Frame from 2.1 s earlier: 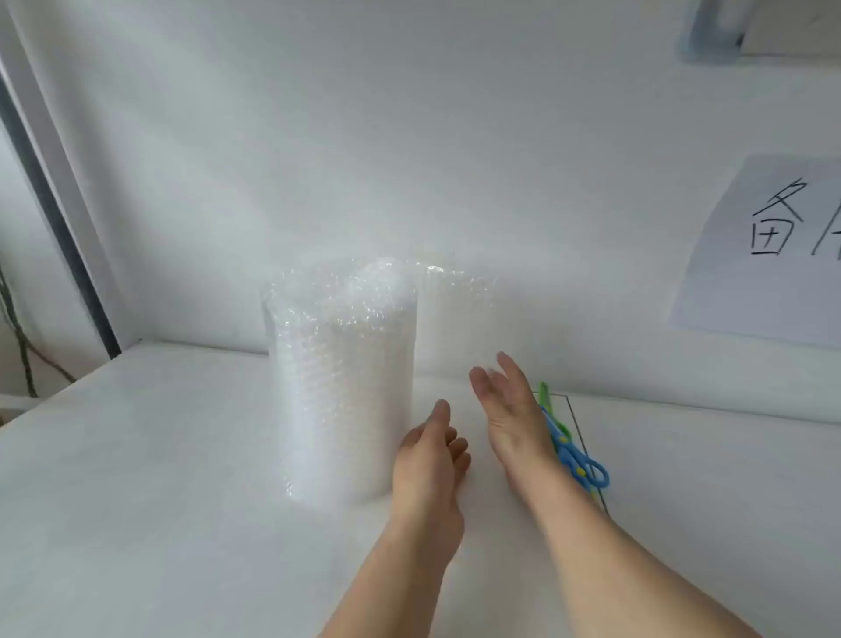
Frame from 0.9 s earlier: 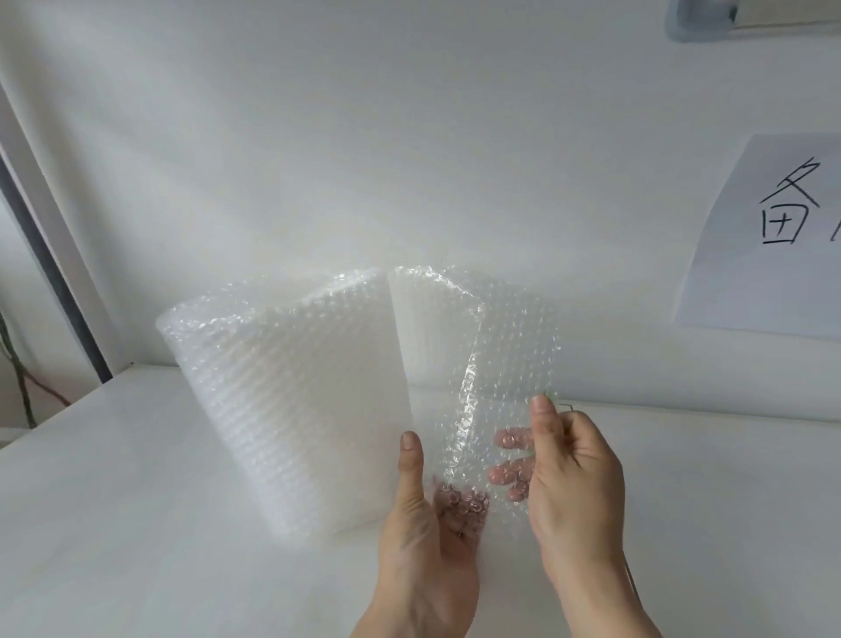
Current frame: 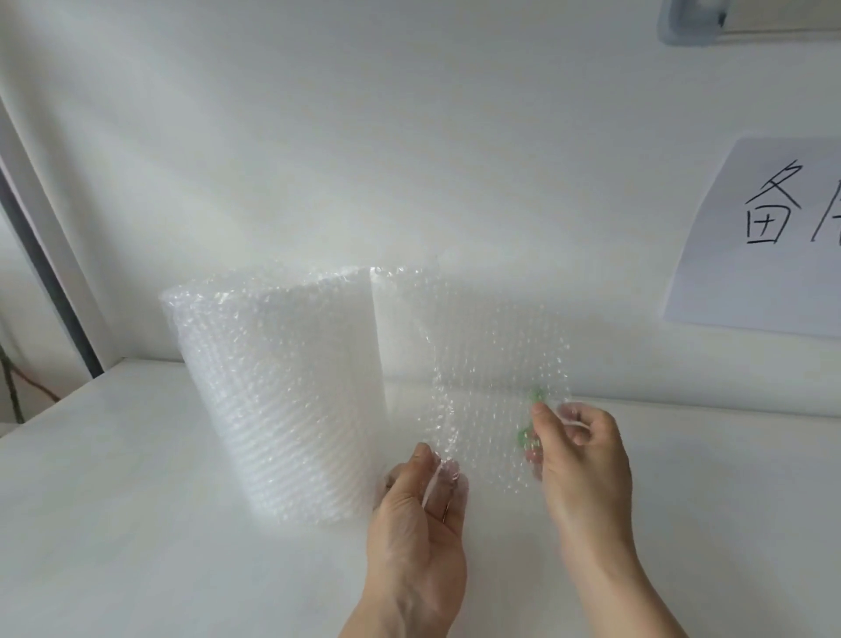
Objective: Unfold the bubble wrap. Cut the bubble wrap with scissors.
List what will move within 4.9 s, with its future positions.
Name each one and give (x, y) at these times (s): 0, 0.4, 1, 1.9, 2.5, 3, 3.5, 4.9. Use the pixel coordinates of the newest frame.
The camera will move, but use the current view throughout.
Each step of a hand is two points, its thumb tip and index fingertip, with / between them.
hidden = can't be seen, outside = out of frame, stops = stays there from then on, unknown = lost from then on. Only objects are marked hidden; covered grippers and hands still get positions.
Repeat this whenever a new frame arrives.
bubble wrap roll: (284, 392) (289, 391) (287, 413) (241, 404) (222, 404) (226, 398) (224, 389) (229, 388)
blue scissors: (545, 469) (545, 469) (545, 469) (545, 469) (545, 469) (545, 469) (545, 469) (592, 480)
left hand: (438, 447)/(427, 458) (439, 451)/(420, 467) (431, 440)/(445, 429) (370, 424)/(374, 405) (388, 440)/(388, 431) (385, 441)/(396, 442) (395, 424)/(415, 434) (420, 431)/(438, 445)
right hand: (539, 399)/(552, 409) (442, 308)/(495, 262) (415, 289)/(414, 298) (451, 309)/(474, 336) (460, 329)/(498, 356) (423, 350)/(465, 346) (545, 398)/(573, 381) (551, 474)/(562, 470)

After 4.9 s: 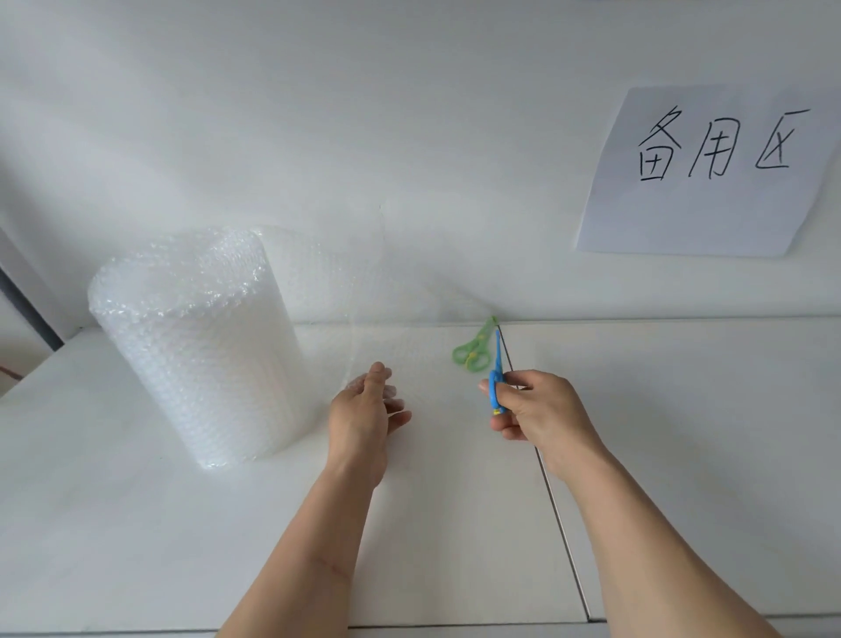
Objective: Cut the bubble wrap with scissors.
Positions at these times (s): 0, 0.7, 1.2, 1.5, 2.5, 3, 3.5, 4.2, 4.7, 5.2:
blue scissors: (497, 379) (425, 453) (423, 428) (423, 426) (430, 425) (430, 423) (428, 420) (430, 416) (427, 409) (423, 408)
left hand: (377, 363)/(394, 373) (390, 375)/(392, 381) (405, 383)/(409, 388) (405, 384)/(409, 390) (411, 383)/(413, 386) (412, 386)/(412, 390) (415, 385)/(413, 396) (416, 387)/(413, 401) (419, 377)/(416, 392) (413, 380)/(407, 402)
right hand: (482, 384)/(492, 380) (410, 439)/(411, 463) (405, 417)/(405, 444) (407, 410)/(407, 439) (411, 414)/(414, 439) (409, 415)/(413, 437) (409, 406)/(409, 434) (409, 407)/(414, 433) (408, 401)/(412, 427) (404, 398)/(407, 427)

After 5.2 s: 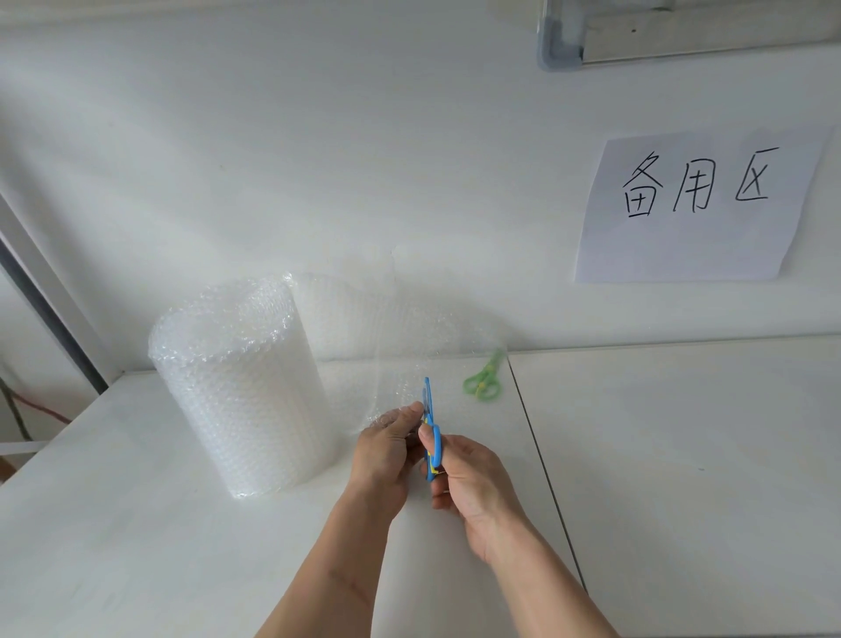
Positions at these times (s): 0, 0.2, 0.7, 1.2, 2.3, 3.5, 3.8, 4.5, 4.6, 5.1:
blue scissors: (432, 433) (430, 432) (430, 433) (433, 428) (435, 432) (451, 433) stops
left hand: (426, 409)/(420, 431) (425, 403)/(419, 425) (427, 406)/(422, 421) (426, 407)/(422, 430) (430, 400)/(422, 427) (430, 398)/(471, 418) (433, 408)/(470, 431) (433, 412)/(473, 428) (431, 411)/(471, 427) (428, 413)/(463, 427)
right hand: (417, 426)/(421, 453) (416, 429)/(417, 455) (414, 427)/(412, 451) (417, 426)/(414, 445) (421, 441)/(420, 457) (436, 435)/(429, 436) (442, 432)/(442, 461) (440, 442)/(439, 456) (440, 445)/(438, 456) (440, 437)/(438, 452)

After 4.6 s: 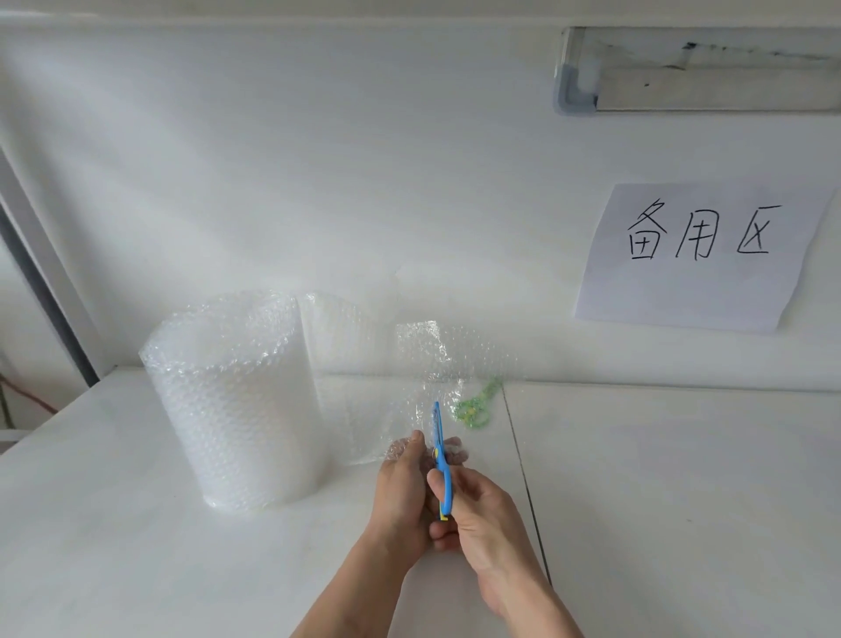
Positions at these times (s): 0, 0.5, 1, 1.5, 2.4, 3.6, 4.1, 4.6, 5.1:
blue scissors: (442, 460) (441, 455) (440, 445) (442, 434) (445, 412) (452, 375) (456, 361) (461, 349) (463, 340)
left hand: (421, 435)/(460, 455) (418, 437)/(452, 454) (421, 438)/(450, 453) (426, 438)/(447, 462) (427, 437)/(445, 443) (429, 437)/(435, 446) stops
right hand: (428, 472)/(424, 483) (428, 464)/(425, 479) (426, 456)/(420, 458) (430, 444)/(432, 465) (432, 418)/(434, 438) (442, 375)/(440, 395) (448, 356)/(445, 382) (454, 342)/(448, 371) (456, 337)/(452, 361)

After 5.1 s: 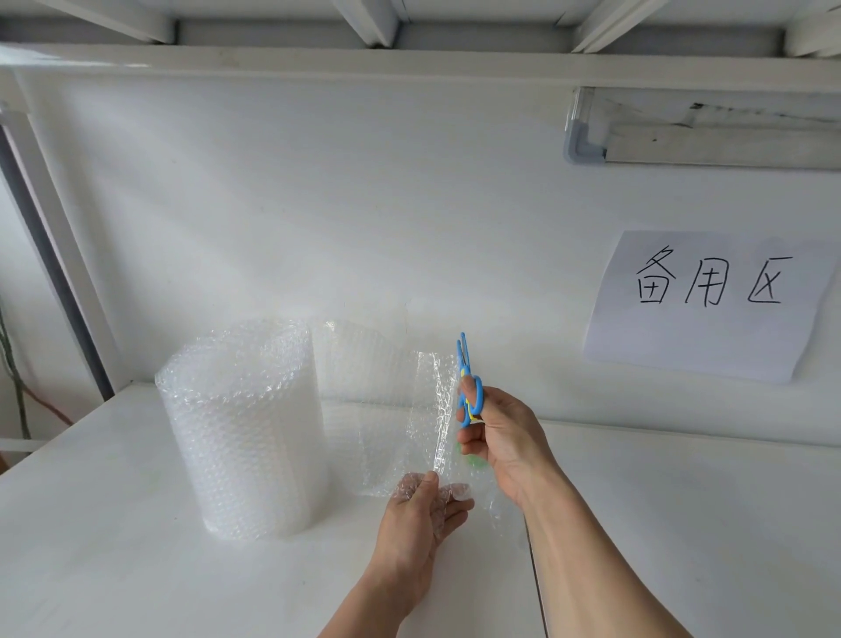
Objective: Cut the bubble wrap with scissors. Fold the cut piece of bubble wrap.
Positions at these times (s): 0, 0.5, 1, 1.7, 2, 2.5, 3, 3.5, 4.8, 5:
blue scissors: (468, 380) (471, 369) (516, 426) (575, 496) (571, 493) (578, 495) stops
cut piece of bubble wrap: hidden hidden (508, 511) (508, 511) (508, 511) (508, 511) (508, 511) (480, 576) (466, 544) (467, 548)
left hand: (434, 475)/(438, 486) (434, 474)/(437, 484) (431, 474)/(435, 481) (442, 464)/(452, 476) (471, 487)/(457, 478) (453, 473)/(454, 511) outside/(472, 552) (439, 593)/(433, 616) (420, 557)/(415, 541) (417, 566)/(425, 532)
right hand: (461, 375)/(457, 398) (459, 372)/(459, 387) (503, 444)/(517, 458) (576, 515)/(592, 525) (586, 506)/(586, 514) (492, 567)/(497, 528) (507, 594)/(503, 575) (549, 626)/(513, 610) (514, 547)/(526, 562) (514, 549)/(531, 516)

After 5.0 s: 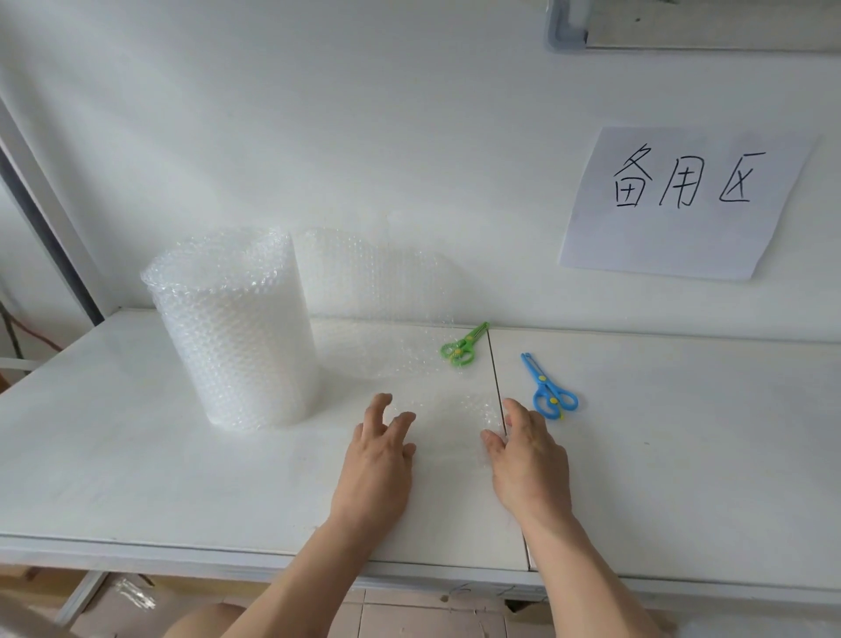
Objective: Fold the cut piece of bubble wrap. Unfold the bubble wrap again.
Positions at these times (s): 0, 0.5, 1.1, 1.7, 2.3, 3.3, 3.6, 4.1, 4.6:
cut piece of bubble wrap: (447, 424) (446, 427) (441, 430) (446, 432) (460, 436) (650, 368) (653, 366) (699, 381) (699, 381)
left hand: (404, 444)/(410, 418) (426, 421)/(422, 425) (422, 430)/(406, 397) (421, 432)/(406, 401) (432, 435)/(420, 412) (637, 357)/(623, 355) (637, 355)/(624, 350) (513, 383)/(498, 389) (387, 391)/(376, 400)
right hand: (489, 427)/(505, 401) (468, 416)/(475, 408) (460, 439)/(469, 403) (468, 439)/(508, 439) (497, 438)/(504, 447) (714, 376)/(704, 381) (723, 372)/(736, 372) (570, 387)/(565, 377) (435, 360)/(447, 345)

